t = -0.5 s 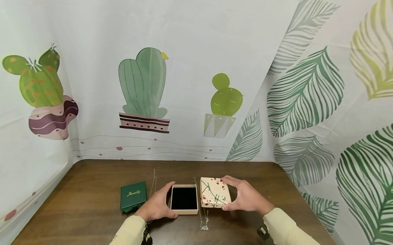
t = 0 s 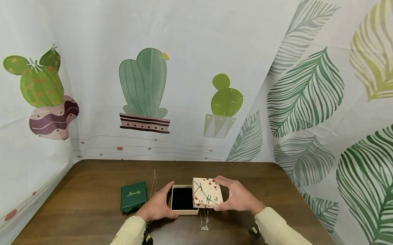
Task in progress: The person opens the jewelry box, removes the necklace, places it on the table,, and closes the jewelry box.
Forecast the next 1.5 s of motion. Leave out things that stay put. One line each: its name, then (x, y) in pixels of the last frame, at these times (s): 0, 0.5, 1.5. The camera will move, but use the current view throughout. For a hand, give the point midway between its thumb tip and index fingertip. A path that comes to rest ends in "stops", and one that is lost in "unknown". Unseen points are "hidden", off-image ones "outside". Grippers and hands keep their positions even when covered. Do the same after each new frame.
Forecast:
floral cream box lid: (207, 193) (199, 194) (186, 197)
right hand: (215, 194) (207, 195) (194, 197)

